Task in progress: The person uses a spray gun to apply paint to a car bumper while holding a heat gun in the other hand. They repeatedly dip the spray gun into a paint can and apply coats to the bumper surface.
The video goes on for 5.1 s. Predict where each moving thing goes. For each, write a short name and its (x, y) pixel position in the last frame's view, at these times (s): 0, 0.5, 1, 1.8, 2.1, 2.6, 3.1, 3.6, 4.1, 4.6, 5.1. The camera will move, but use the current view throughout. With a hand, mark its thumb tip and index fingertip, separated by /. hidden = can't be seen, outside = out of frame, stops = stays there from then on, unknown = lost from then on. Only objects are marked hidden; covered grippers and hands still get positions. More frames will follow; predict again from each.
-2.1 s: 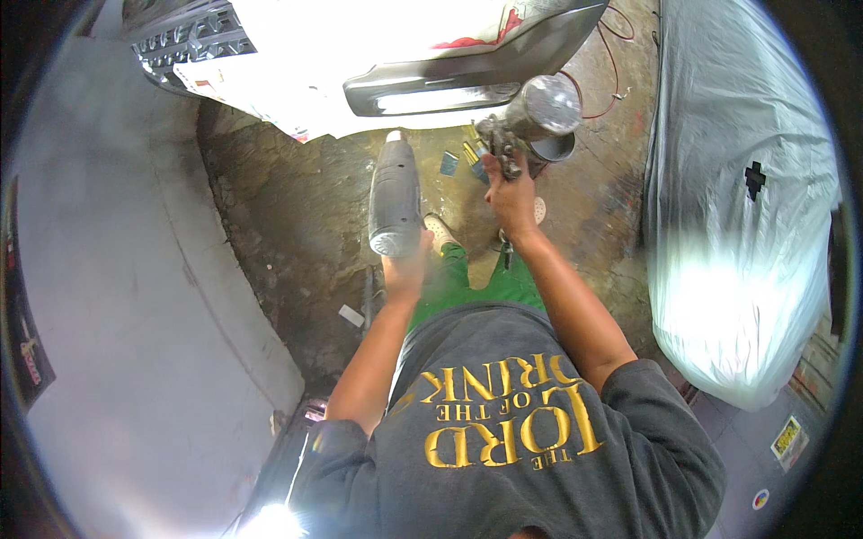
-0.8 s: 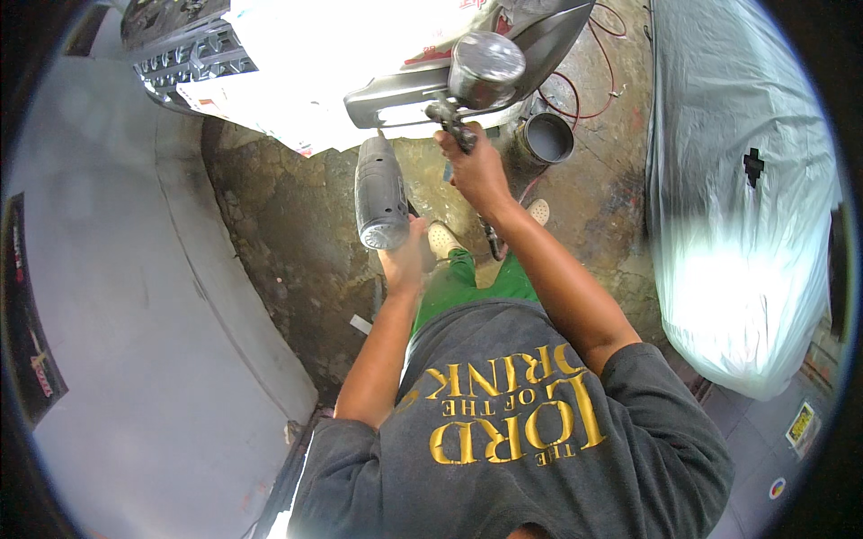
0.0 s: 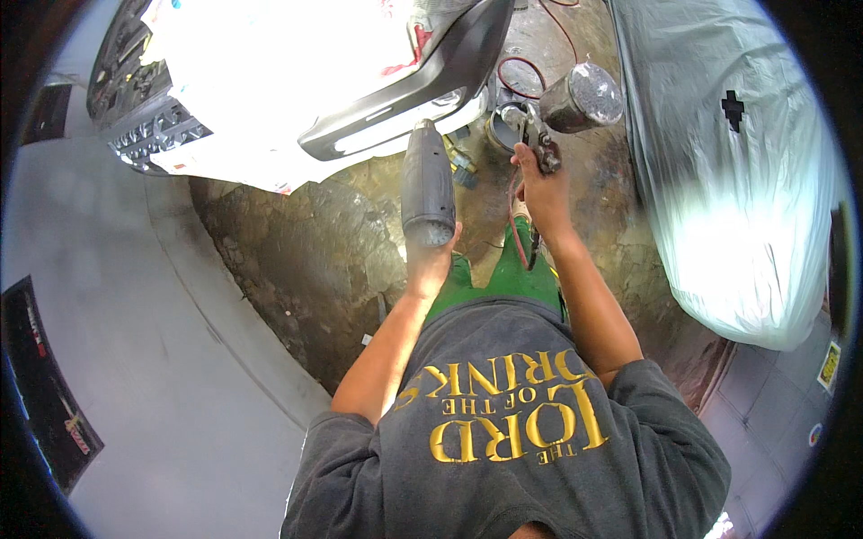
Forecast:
gray heat gun: (427, 186) (446, 201) (497, 172) (524, 183) (535, 182) (565, 162) (574, 155) (587, 126) (589, 121) (581, 135) (571, 157)
metal spray gun with paint cup: (556, 117) (502, 124) (580, 116) (562, 111) (589, 108) (603, 90) (574, 92) (610, 51) (619, 44) (577, 83) (547, 99)
left hand: (458, 227)/(442, 219) (484, 230)/(460, 225) (528, 209)/(505, 197) (547, 214)/(544, 205) (556, 213)/(547, 203) (590, 185)/(573, 177) (601, 172)/(584, 166) (615, 148)/(599, 140) (618, 142)/(603, 139) (610, 150)/(589, 146) (604, 167)/(587, 168)
right hand: (516, 148)/(520, 158) (487, 158)/(494, 155) (557, 139)/(554, 143) (553, 124)/(545, 130) (572, 127)/(568, 132) (603, 120)/(601, 101) (588, 111)/(582, 99) (607, 78)/(601, 57) (614, 69)/(610, 56) (595, 91)/(581, 78) (572, 99)/(559, 92)

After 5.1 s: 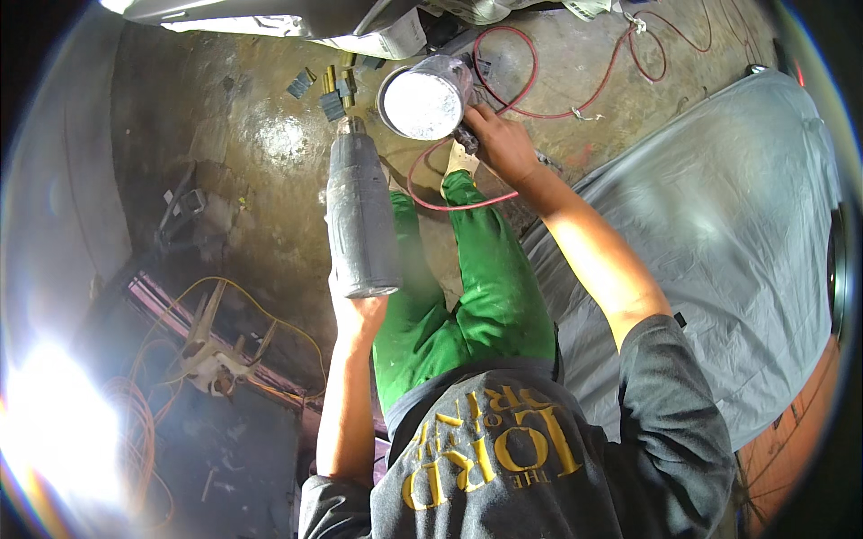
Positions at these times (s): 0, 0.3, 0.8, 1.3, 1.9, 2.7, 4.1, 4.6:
gray heat gun: (359, 212) (366, 194) (348, 201) (421, 193) (515, 154) (603, 107) (594, 130) (655, 148)
metal spray gun with paint cup: (434, 108) (464, 122) (437, 123) (611, 136) (716, 61) hidden hidden hidden
left hand: (387, 263)/(367, 242) (387, 248)/(369, 222) (377, 257)/(347, 229) (444, 270)/(424, 232) (546, 259)/(502, 201) (617, 227)/(590, 168) (618, 268)/(572, 181) (670, 278)/(633, 184)
right hand: (473, 136)/(462, 113) (477, 155)/(473, 127) (463, 163)/(457, 133) (563, 177)/(583, 138) (670, 94)/(682, 77) (752, 70)/(742, 56) (735, 62)/(729, 55) (759, 37)/(747, 35)

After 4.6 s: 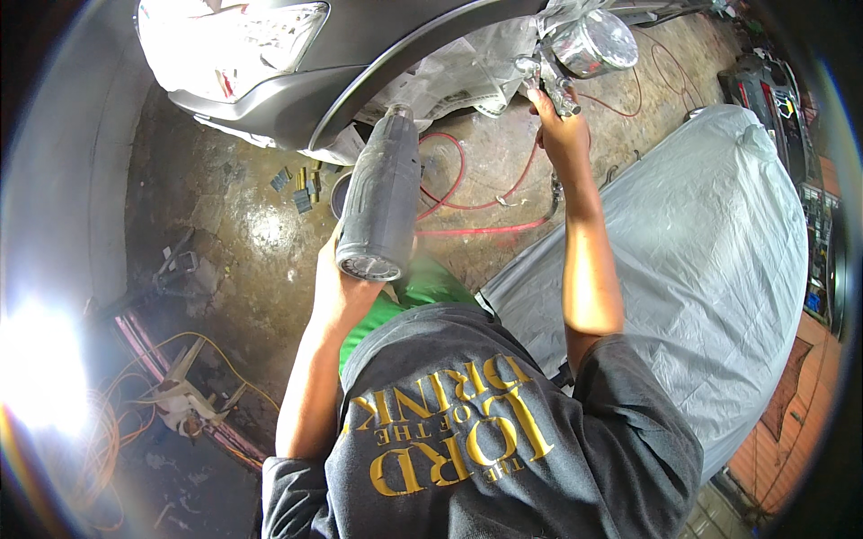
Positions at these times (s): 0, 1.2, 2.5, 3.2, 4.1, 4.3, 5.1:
gray heat gun: (380, 197) (326, 222) (336, 188) (323, 195) (306, 201) (300, 206) (265, 217)
metal spray gun with paint cup: (569, 65) (435, 110) (550, 44) (482, 38) (492, 11) (437, 42) (367, 72)
left hand: (405, 250)/(380, 215) (346, 278)/(330, 246) (344, 261)/(326, 210) (335, 266)/(314, 215) (322, 269)/(300, 218) (318, 272)/(298, 224) (287, 275)/(266, 244)
right hand: (533, 91)/(539, 93) (408, 164)/(426, 155) (503, 96)/(525, 81) (440, 99)/(460, 92) (443, 67)/(473, 54) (400, 108)/(432, 94) (331, 132)/(362, 120)

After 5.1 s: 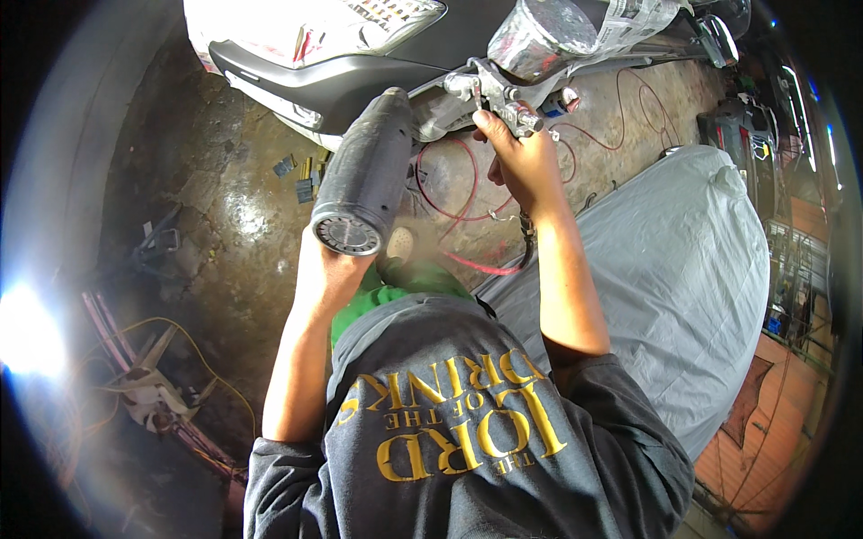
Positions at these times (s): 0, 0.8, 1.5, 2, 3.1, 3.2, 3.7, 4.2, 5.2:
gray heat gun: (365, 174) (301, 189) (420, 182) (413, 192) (455, 147) (463, 153) (466, 160) (449, 152) (421, 155)
metal spray gun with paint cup: (512, 78) (404, 64) (542, 150) (540, 166) (611, 149) (613, 135) (558, 122) (508, 189) (498, 264)
left hand: (383, 233)/(354, 202) (319, 244)/(302, 226) (444, 248)/(432, 215) (436, 255)/(436, 223) (475, 210)/(449, 178) (480, 214)/(454, 178) (483, 213)/(451, 172) (444, 209)/(423, 166) (407, 210)/(396, 173)
right hand: (479, 113)/(485, 111) (376, 111)/(394, 105) (504, 170)/(485, 174) (502, 180)/(476, 190) (579, 171)/(572, 157) (586, 156)/(579, 142) (543, 154)/(539, 144) (504, 216)/(501, 214) (478, 291)/(482, 281)

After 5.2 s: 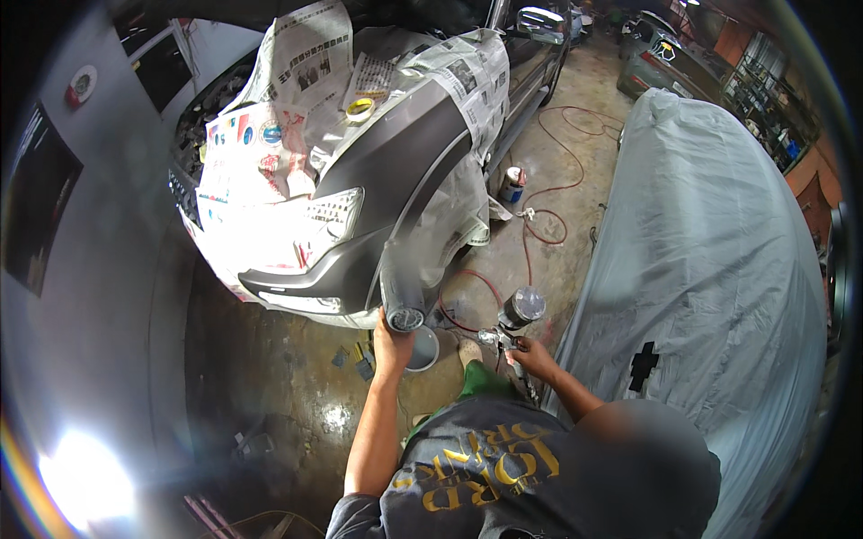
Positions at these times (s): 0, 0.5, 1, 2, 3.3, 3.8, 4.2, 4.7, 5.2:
gray heat gun: (402, 286) (365, 324) (413, 301) (447, 255) (428, 272) (423, 281) (413, 299) (423, 276) (432, 260)
metal spray gun with paint cup: (511, 327) (479, 342) (485, 297) (486, 178) (474, 181) (493, 172) (456, 216) (460, 205) (483, 183)
left hand: (414, 324)/(395, 305) (394, 353)/(383, 350) (435, 337)/(416, 321) (482, 267)/(472, 263) (463, 291)/(453, 288) (457, 298)/(448, 300) (447, 318)/(438, 316) (457, 295)/(447, 295) (465, 281)/(450, 277)
right hand: (506, 354)/(511, 348) (492, 369)/(489, 367) (487, 326)/(487, 324) (473, 195)/(468, 212) (469, 197)/(469, 202) (480, 191)/(484, 190) (456, 240)/(460, 238) (460, 229)/(464, 227) (477, 207)/(481, 204)

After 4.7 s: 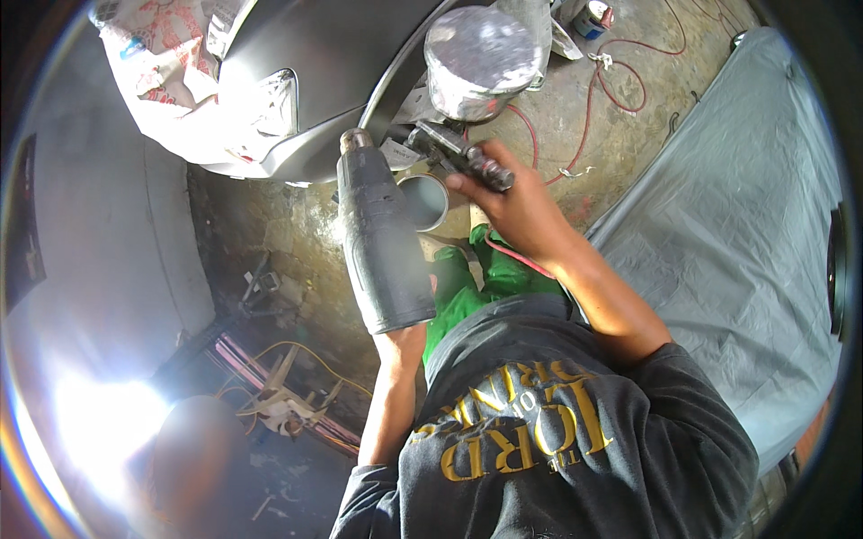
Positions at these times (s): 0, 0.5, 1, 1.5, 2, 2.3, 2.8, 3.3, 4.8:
gray heat gun: (383, 236) (395, 223) (404, 210) (388, 217) (366, 233) (358, 241) (347, 262) (334, 283) (321, 287)
metal spray gun with paint cup: (468, 116) (527, 91) (571, 47) (558, 43) (473, 76) (459, 77) (457, 88) (369, 107) (297, 201)
left hand: (429, 281)/(416, 273) (441, 275)/(420, 258) (442, 270)/(416, 244) (434, 273)/(409, 252) (417, 282)/(396, 274) (401, 293)/(381, 279) (377, 319)/(349, 281) (360, 337)/(335, 297) (348, 332)/(322, 298)
right hand: (450, 183)/(469, 160) (492, 157)/(510, 132) (530, 105)/(542, 89) (514, 110)/(530, 96) (439, 173)/(456, 141) (430, 174)/(449, 138) (428, 161)/(446, 158) (369, 157)/(388, 186) (301, 243)/(315, 230)

